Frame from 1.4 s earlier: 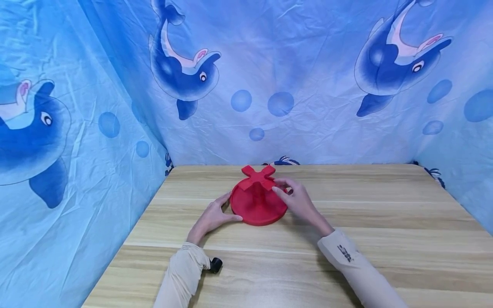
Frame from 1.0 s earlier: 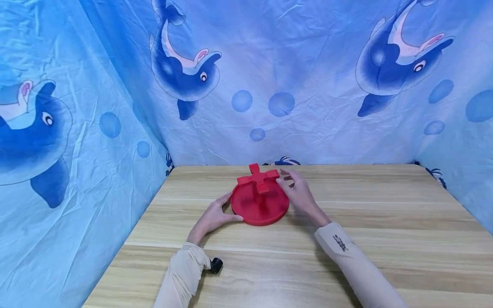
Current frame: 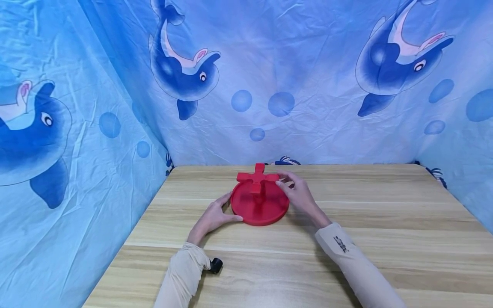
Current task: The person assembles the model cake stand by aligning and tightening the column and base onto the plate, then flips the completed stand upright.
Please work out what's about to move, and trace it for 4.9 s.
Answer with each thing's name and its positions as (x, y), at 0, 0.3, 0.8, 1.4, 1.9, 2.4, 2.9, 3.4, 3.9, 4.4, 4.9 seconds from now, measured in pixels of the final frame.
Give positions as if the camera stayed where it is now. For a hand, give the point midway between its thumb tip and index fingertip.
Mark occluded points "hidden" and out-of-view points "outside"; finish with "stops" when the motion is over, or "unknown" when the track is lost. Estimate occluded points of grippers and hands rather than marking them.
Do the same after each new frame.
red cross-shaped stand base: (258, 177) (258, 177) (258, 177) (258, 177) (259, 177) (259, 177) (259, 177) (259, 177) (262, 171) (271, 156) (276, 157)
red round plate: (260, 204) (260, 204) (260, 204) (260, 204) (260, 204) (260, 204) (260, 204) (261, 203) (263, 200) (271, 187) (277, 184)
right hand: (273, 179) (272, 183) (271, 185) (270, 186) (273, 189) (281, 201) (282, 202) (282, 202) (284, 199) (297, 187) (303, 181)

